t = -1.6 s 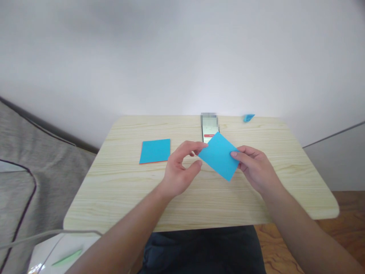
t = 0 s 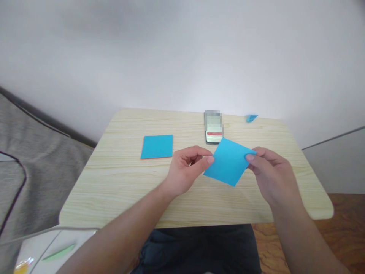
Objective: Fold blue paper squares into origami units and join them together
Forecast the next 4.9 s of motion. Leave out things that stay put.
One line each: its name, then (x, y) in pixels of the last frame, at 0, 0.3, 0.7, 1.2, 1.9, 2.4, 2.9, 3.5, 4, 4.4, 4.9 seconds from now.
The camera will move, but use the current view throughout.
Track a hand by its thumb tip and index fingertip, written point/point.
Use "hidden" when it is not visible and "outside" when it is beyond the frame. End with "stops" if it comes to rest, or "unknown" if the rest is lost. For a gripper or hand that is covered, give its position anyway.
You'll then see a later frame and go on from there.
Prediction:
blue paper sheet: (229, 161) (229, 160) (229, 166) (231, 170) (221, 174) (220, 172) stops
left hand: (215, 159)/(212, 160) (212, 159)/(215, 149) (214, 166)/(223, 162) (216, 175)/(220, 175) (211, 190)/(210, 186) (204, 184)/(209, 181) (203, 179)/(208, 180) (201, 182)/(211, 175) (205, 187)/(215, 177) stops
right hand: (247, 155)/(249, 159) (244, 151)/(249, 160) (237, 154)/(241, 160) (235, 161)/(241, 167) (228, 181)/(226, 180) (225, 172)/(225, 173) (223, 168)/(224, 167) (221, 170)/(221, 169) (221, 170)/(221, 169) (220, 170)/(221, 169) (223, 168)/(225, 160)

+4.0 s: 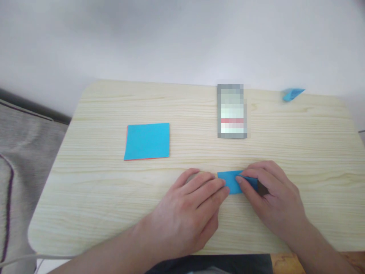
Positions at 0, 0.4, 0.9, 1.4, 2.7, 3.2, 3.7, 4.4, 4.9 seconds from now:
blue paper sheet: (235, 182) (235, 182) (237, 183) (236, 183) (237, 184) (237, 184) (239, 185) (243, 187) (243, 187)
left hand: (218, 210)/(234, 195) (220, 208)/(233, 193) (222, 208)/(232, 193) (224, 207)/(234, 192) (223, 208)/(236, 198) (223, 210)/(235, 200) (219, 214)/(232, 203) stops
right hand: (241, 180)/(242, 179) (241, 180)/(242, 178) (244, 177)/(248, 164) (248, 178)/(249, 174) (257, 185)/(252, 174) (244, 212)/(238, 196) (258, 218)/(256, 199) (291, 98)/(304, 93) (301, 98)/(300, 95)

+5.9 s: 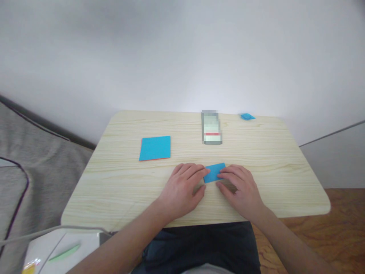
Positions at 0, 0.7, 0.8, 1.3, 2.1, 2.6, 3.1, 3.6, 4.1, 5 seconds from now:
blue paper sheet: (214, 172) (215, 172) (215, 169) (209, 145) (207, 142) (206, 145) (207, 147) (207, 148) (207, 149) (205, 147)
left hand: (203, 185)/(211, 173) (208, 182)/(211, 181) (210, 182)/(213, 180) (208, 145)/(205, 149) (205, 152)/(204, 147) (206, 153)/(201, 148) (205, 151)/(201, 150) (205, 151)/(200, 152) (205, 152)/(201, 153) (203, 147)/(199, 149)
right hand: (221, 183)/(218, 177) (217, 182)/(216, 177) (218, 180)/(216, 176) (216, 146)/(216, 145) (214, 151)/(212, 147) (212, 150)/(215, 148) (213, 151)/(216, 148) (212, 151)/(216, 149) (213, 151)/(214, 142) (213, 155)/(216, 150)

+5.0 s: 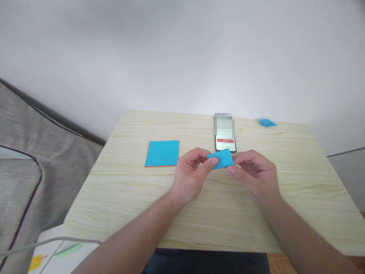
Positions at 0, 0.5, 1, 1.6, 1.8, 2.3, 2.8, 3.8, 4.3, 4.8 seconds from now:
blue paper sheet: (221, 159) (220, 160) (220, 159) (222, 160) (227, 167) (227, 164) (225, 162) (226, 158) stops
left hand: (219, 160)/(213, 161) (218, 162)/(213, 161) (216, 161)/(212, 161) (220, 162)/(214, 162) (226, 168)/(219, 167) (226, 168)/(220, 178) (225, 168)/(221, 176) (224, 166)/(222, 174) (223, 164)/(216, 171) (228, 168)/(221, 168)
right hand: (230, 170)/(235, 164) (230, 170)/(234, 167) (231, 166)/(236, 167) (230, 165)/(227, 170) (232, 163)/(228, 169) (231, 164)/(232, 172) (227, 167)/(225, 176) (225, 166)/(223, 170) (232, 165)/(231, 172) (228, 167)/(229, 173)

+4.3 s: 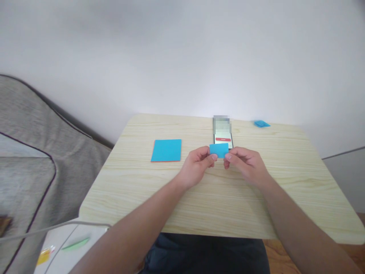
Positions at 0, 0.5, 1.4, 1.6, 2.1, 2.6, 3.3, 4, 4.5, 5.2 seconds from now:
blue paper sheet: (219, 151) (219, 151) (224, 155) (223, 156) (223, 156) (222, 157) (226, 159) (226, 181) (224, 180) (224, 177)
left hand: (219, 156)/(213, 163) (223, 159)/(218, 161) (220, 157)/(216, 155) (220, 157)/(216, 156) (217, 155)/(216, 157) (216, 155)/(216, 156) (220, 161)/(219, 154) (218, 194)/(221, 195) (218, 189)/(219, 191) (218, 184)/(216, 187)
right hand: (227, 156)/(226, 164) (223, 158)/(225, 165) (225, 162)/(228, 168) (227, 162)/(225, 159) (234, 159)/(229, 160) (232, 160)/(226, 163) (229, 162)/(229, 164) (236, 188)/(230, 179) (230, 194)/(227, 190) (227, 188)/(228, 187)

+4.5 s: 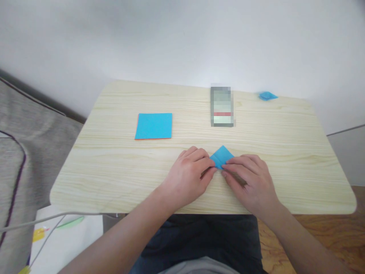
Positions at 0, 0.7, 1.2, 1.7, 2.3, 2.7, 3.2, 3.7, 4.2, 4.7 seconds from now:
blue paper sheet: (222, 158) (222, 155) (221, 155) (221, 155) (221, 155) (220, 154) (220, 155) (220, 156) (219, 154) (216, 150)
left hand: (215, 169)/(215, 170) (214, 163)/(212, 166) (214, 161)/(211, 166) (212, 160)/(210, 165) (212, 160)/(209, 164) (211, 160)/(208, 163) (210, 160)/(206, 162) (209, 161)/(205, 163) (207, 155)/(200, 151) (208, 154)/(212, 153)
right hand: (227, 173)/(224, 169) (225, 167)/(226, 167) (225, 167)/(226, 167) (224, 166)/(226, 166) (224, 165)/(224, 163) (226, 167)/(218, 160) (225, 167)/(217, 160) (228, 166)/(221, 157) (229, 152)/(223, 143) (224, 151)/(220, 150)

